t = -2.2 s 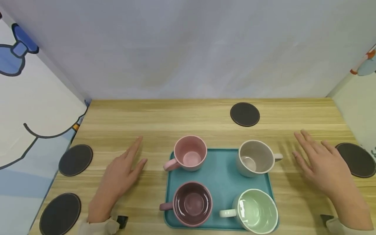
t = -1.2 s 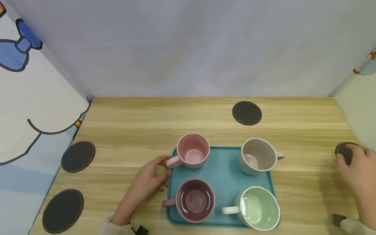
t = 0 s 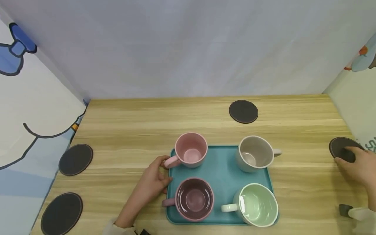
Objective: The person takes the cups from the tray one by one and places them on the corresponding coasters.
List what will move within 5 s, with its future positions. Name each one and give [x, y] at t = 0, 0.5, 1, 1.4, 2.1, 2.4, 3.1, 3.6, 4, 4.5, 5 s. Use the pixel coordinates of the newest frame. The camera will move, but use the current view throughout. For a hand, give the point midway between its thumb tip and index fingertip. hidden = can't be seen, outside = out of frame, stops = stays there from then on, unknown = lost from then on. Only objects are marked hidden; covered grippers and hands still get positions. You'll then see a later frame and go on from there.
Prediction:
round black coaster: [347, 151] [345, 150] [323, 136] [311, 128] [299, 118] [295, 115] [291, 111] stops
left hand: [171, 165] [170, 165] [170, 165] [170, 166] [170, 165] [170, 166] [169, 165] [170, 166] [170, 166] [168, 164] [150, 157]
right hand: [334, 150] [330, 147] [310, 136] [300, 129] [288, 121] [284, 117] [281, 111] [272, 119] [263, 138] [262, 149] [259, 154]

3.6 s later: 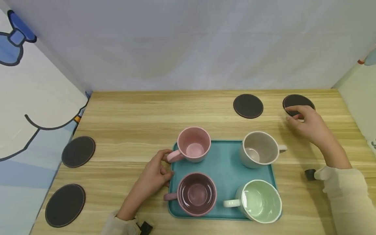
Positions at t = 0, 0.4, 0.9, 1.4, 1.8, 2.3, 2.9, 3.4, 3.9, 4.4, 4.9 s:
round black coaster: [79, 151] [79, 151] [79, 151] [79, 151] [79, 151] [79, 151] [80, 150] [80, 150] [84, 148] [89, 146] [108, 136]
left hand: [172, 160] [172, 160] [170, 157] [153, 151] [137, 147] [113, 143] [89, 143] [83, 142] [86, 142] [92, 140] [109, 132]
right hand: [277, 114] [268, 133] [266, 145] [263, 150] [263, 153] [263, 156] stops

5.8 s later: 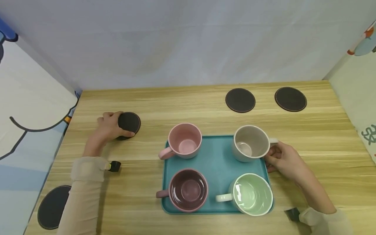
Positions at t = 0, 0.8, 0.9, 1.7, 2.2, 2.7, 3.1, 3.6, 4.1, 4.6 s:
round black coaster: [128, 125] [146, 120] [148, 119] [160, 115] [172, 111] [186, 107] [192, 105] stops
left hand: [129, 121] [148, 116] [149, 116] [161, 112] [172, 109] [185, 107] [191, 108] [193, 106] [191, 106] [183, 106]

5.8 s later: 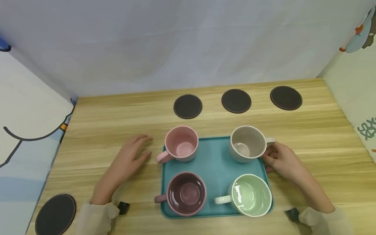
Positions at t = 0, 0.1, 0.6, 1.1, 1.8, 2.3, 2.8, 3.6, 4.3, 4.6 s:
round black coaster: [56, 215] [56, 215] [56, 215] [56, 215] [56, 215] [59, 213] [59, 214] [59, 213] [74, 198] [80, 193]
left hand: [152, 144] [148, 147] [124, 153] [108, 161] [82, 177] [64, 201] [70, 204] [72, 206] [77, 193] [83, 188]

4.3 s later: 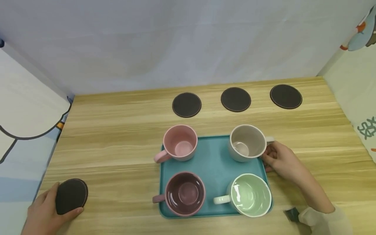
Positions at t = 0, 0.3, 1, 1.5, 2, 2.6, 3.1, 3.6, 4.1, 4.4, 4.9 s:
round black coaster: [70, 198] [76, 192] [96, 167] [108, 150] [116, 142] [123, 136] [135, 124] [139, 118] [141, 112] stops
left hand: [74, 193] [80, 187] [100, 162] [111, 149] [117, 142] [125, 135] [136, 123] [141, 117] [142, 111] [142, 108] [147, 120]

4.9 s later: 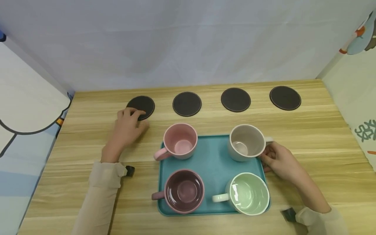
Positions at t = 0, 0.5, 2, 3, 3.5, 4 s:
left hand: [147, 118] [160, 137] [162, 148] stops
right hand: [251, 150] [251, 151] [261, 135] [262, 144] [259, 149] [261, 148]

